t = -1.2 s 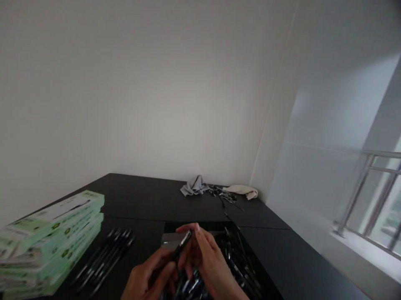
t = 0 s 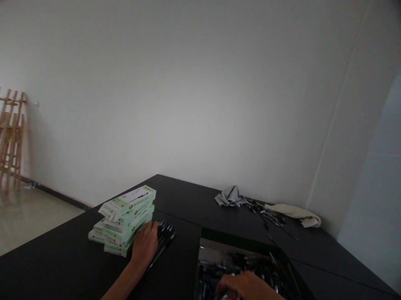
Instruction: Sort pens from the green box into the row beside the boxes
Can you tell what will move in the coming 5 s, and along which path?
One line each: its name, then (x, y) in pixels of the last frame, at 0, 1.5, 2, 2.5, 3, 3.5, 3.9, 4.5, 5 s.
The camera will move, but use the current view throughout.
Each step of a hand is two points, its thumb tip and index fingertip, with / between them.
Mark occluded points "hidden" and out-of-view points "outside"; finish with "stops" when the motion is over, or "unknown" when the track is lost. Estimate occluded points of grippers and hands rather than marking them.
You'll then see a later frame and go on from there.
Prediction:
left hand: (161, 232)/(159, 223) (209, 271)/(208, 248) (208, 271)/(207, 247) (206, 271)/(207, 249) (207, 271)/(210, 251) (208, 271)/(212, 254) stops
right hand: outside/(217, 297) (237, 274)/(230, 254) outside/(218, 297) (228, 272)/(229, 273) (232, 263)/(227, 255) outside (229, 282)/(227, 277) outside (246, 267)/(247, 267)

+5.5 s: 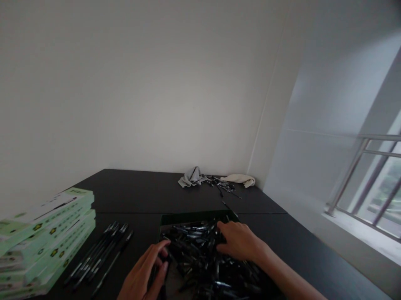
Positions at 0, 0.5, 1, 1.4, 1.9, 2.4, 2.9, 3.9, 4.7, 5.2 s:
black gel pen: hidden hidden hidden hidden hidden (156, 282) (151, 247) (155, 244) stops
left hand: (164, 264)/(170, 245) (165, 263)/(170, 245) (164, 262)/(170, 246) (160, 256)/(161, 237) (163, 261)/(168, 241) (159, 263)/(161, 256) (154, 256)/(156, 252) (156, 257)/(159, 253) stops
right hand: (221, 246)/(220, 235) (214, 274)/(206, 270) (219, 280)/(214, 280) (195, 269)/(196, 263) (185, 264)/(186, 260) (178, 231)/(177, 227) (192, 262)/(185, 252) unknown

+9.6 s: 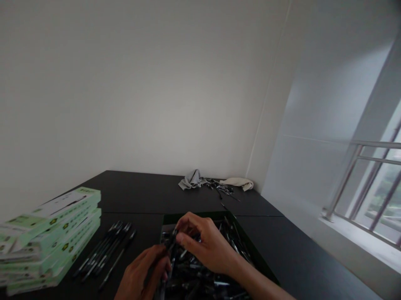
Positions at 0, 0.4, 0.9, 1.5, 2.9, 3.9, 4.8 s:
black gel pen: (167, 250) (160, 240) (159, 237) (160, 237) (166, 244) (148, 230) (163, 237)
left hand: (166, 261)/(170, 262) (161, 257)/(164, 253) (160, 256)/(162, 250) (160, 254)/(162, 247) (165, 258)/(168, 257) (151, 242)/(152, 241) (160, 254)/(163, 246)
right hand: (178, 238)/(177, 236) (190, 237)/(184, 236) (194, 246)/(189, 246) (205, 234)/(203, 233) (176, 236)/(175, 234) unknown

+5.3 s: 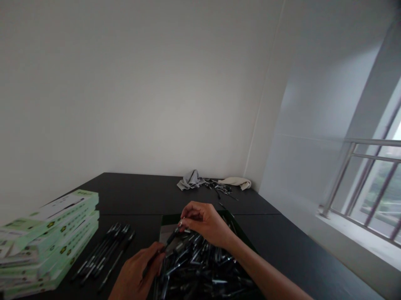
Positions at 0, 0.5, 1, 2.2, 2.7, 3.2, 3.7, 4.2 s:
black gel pen: (168, 242) (167, 245) (166, 246) (167, 245) (156, 233) (130, 228) (130, 228) (125, 231)
left hand: (163, 257)/(167, 250) (162, 258)/(165, 254) (163, 258)/(167, 255) (159, 259)/(164, 249) (154, 247)/(157, 241) (134, 232)/(135, 227) (138, 231)/(137, 228) (135, 233)/(134, 231)
right hand: (180, 226)/(181, 224) (175, 229)/(181, 236) (175, 228)/(181, 236) (181, 229)/(192, 240) (178, 222)/(177, 235) (167, 263)/(161, 259) (167, 264)/(168, 265) (172, 252)/(170, 251)

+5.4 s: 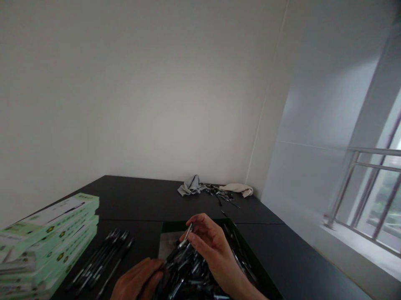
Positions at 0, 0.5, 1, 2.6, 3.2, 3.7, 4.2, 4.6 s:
black gel pen: hidden (166, 260) (168, 246) hidden hidden hidden hidden hidden
clear pen cap with black clip: (189, 232) (182, 241) hidden hidden hidden hidden hidden hidden
clear and black pen barrel: hidden hidden hidden hidden (181, 241) (192, 242) (197, 224) hidden
right hand: (189, 233)/(187, 226) (183, 235)/(184, 242) (176, 237)/(178, 239) (108, 238)/(108, 233) (197, 264)/(186, 259) (197, 252)/(195, 253) (196, 219)/(192, 230) (178, 258)/(172, 252)

